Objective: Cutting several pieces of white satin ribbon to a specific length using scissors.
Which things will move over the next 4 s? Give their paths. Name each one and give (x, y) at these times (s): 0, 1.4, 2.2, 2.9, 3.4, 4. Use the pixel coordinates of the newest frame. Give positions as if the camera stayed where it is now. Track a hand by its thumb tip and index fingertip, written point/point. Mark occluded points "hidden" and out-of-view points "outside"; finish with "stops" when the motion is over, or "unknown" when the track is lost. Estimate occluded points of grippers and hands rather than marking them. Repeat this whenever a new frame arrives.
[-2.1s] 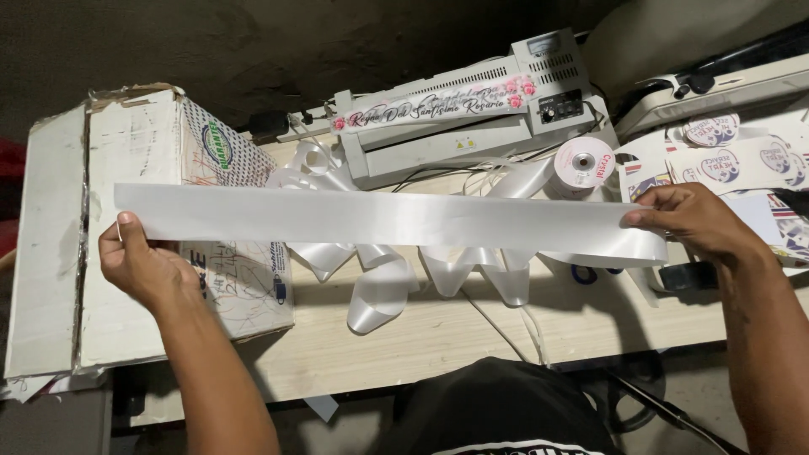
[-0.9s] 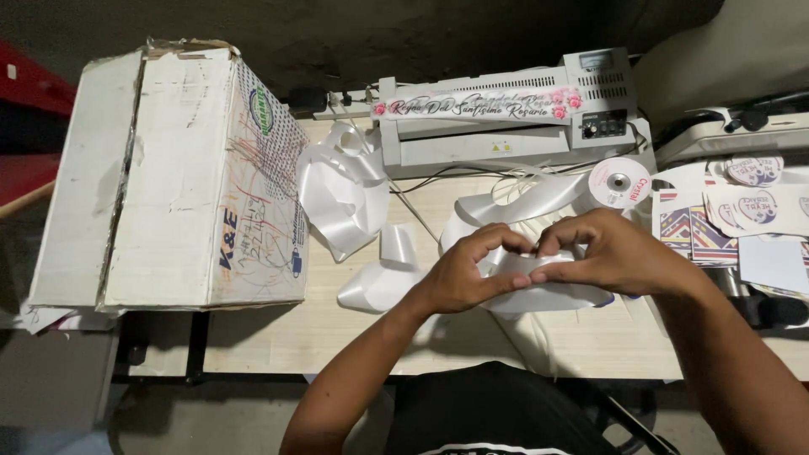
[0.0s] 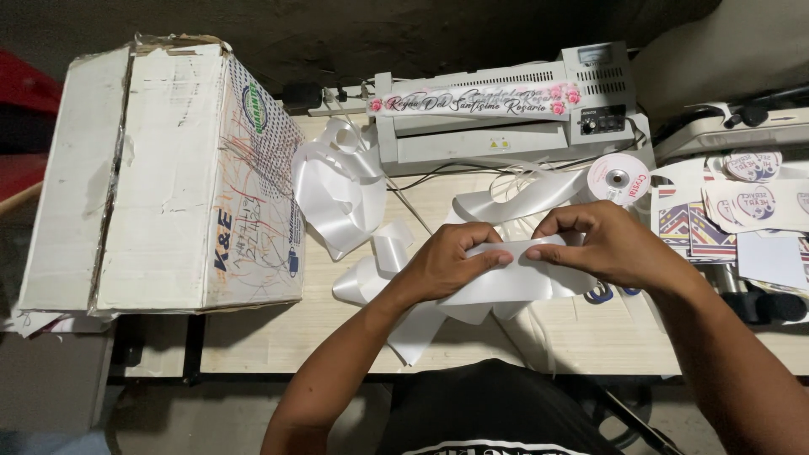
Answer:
blue-handled scissors: (604, 291) (618, 266) (521, 291) stops
white satin ribbon strip: (506, 278) (455, 276) (442, 274) stops
long white satin ribbon from spool: (512, 209) (510, 239) (493, 233) stops
left hand: (510, 258)/(498, 262) (450, 238)/(458, 223) (454, 235)/(461, 228) (458, 241)/(466, 229) (464, 241)/(476, 228) (467, 242)/(477, 224)
right hand: (528, 257)/(536, 253) (621, 284)/(633, 273) (523, 338)/(529, 318) (516, 330)/(531, 319) (520, 339)/(529, 321) (516, 336)/(524, 318)

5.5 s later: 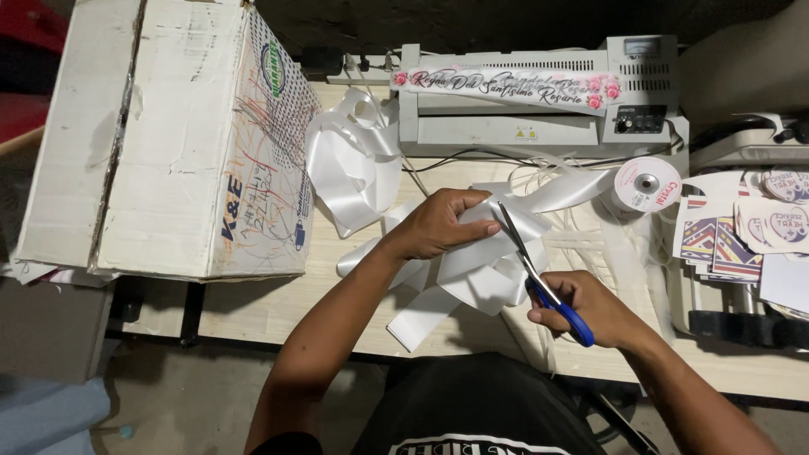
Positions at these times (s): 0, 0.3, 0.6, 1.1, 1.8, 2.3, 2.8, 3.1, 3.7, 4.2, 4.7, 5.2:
blue-handled scissors: (536, 278) (534, 277) (532, 274) (530, 276) (527, 276) (604, 262) (601, 285) stops
white satin ribbon strip: (464, 262) (466, 263) (466, 263) (468, 269) (470, 277) (467, 268) (475, 275) (418, 227) (315, 135) (282, 125) (264, 121) (189, 128)
long white satin ribbon from spool: (528, 221) (531, 222) (530, 221) (534, 223) (533, 223) (527, 230) (526, 229) (533, 213) (497, 226) (508, 222) (516, 221) (538, 224)
white satin ribbon piece: hidden hidden hidden hidden hidden (484, 289) (487, 297) (396, 253) (337, 219) (348, 187) (296, 121) (354, 192)
left hand: (497, 229)/(508, 216) (499, 235)/(512, 224) (500, 234)/(507, 229) (506, 243)/(515, 238) (505, 255)/(529, 236) (475, 245)/(488, 239) (493, 261)/(511, 245) (384, 166)/(393, 150) (292, 99)/(297, 84) (205, 35)/(197, 20) (165, 36)/(179, 13) (119, 95)/(154, 100)
right hand: (528, 316)/(543, 314) (525, 320)/(533, 311) (525, 310)/(539, 311) (521, 317)/(528, 310) (515, 309)/(529, 311) (607, 292)/(622, 273) (529, 264)/(542, 210) (595, 200)/(586, 197) (537, 209)/(530, 204) (571, 210)/(571, 201) (600, 191)/(587, 185) (649, 169)/(643, 162)

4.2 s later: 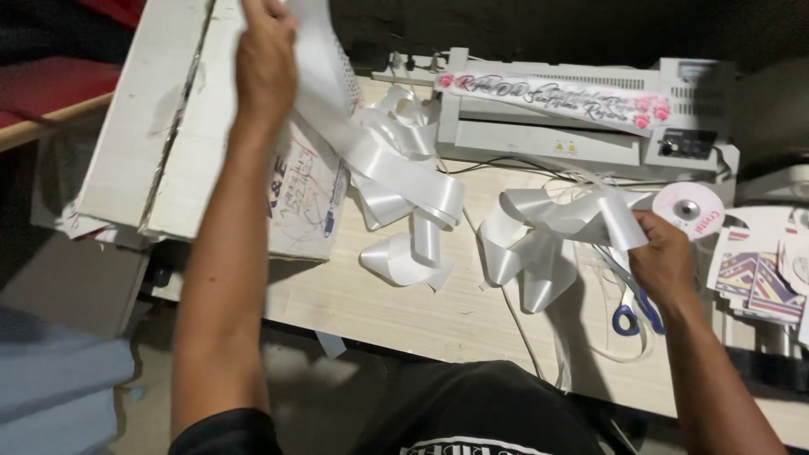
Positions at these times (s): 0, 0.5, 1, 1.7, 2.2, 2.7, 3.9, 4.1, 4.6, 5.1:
white satin ribbon strip: (339, 114) (328, 107) (265, 105) (576, 292) (512, 251) (462, 269) (552, 272) (546, 272) (551, 254) (555, 274)
long white satin ribbon from spool: (546, 234) (556, 234) (580, 239) (646, 232) (586, 277) (551, 261) (583, 220) (580, 220) (576, 229) (575, 246)
white satin ribbon piece: (404, 177) (377, 104) (436, 173) stops
left hand: (282, 22)/(277, 7) (253, 18)/outside (211, 66)/(238, 75) (673, 431)/(657, 454) (512, 181)/(535, 184) (432, 227)/(455, 237) (559, 259)/(571, 252) (544, 248)/(561, 241) (557, 257)/(567, 245) (567, 272)/(571, 246)
right hand: (615, 229)/(615, 220) (649, 212)/(635, 205) (706, 194)/(700, 187) (692, 175)/(711, 150) (617, 216)/(617, 196) (496, 286)/(498, 263) (569, 255)/(562, 241) (566, 261)/(557, 245) (562, 273)/(578, 250) (587, 265)/(597, 256)

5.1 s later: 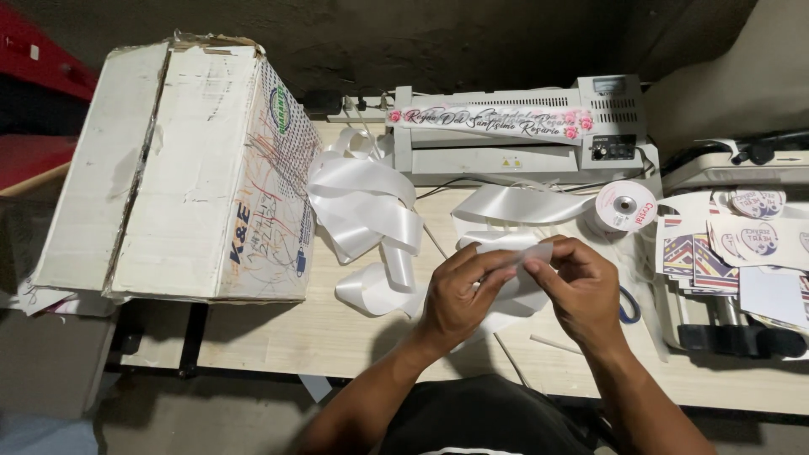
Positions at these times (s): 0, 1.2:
right hand: (533, 266)/(540, 257) (551, 266)/(555, 260)

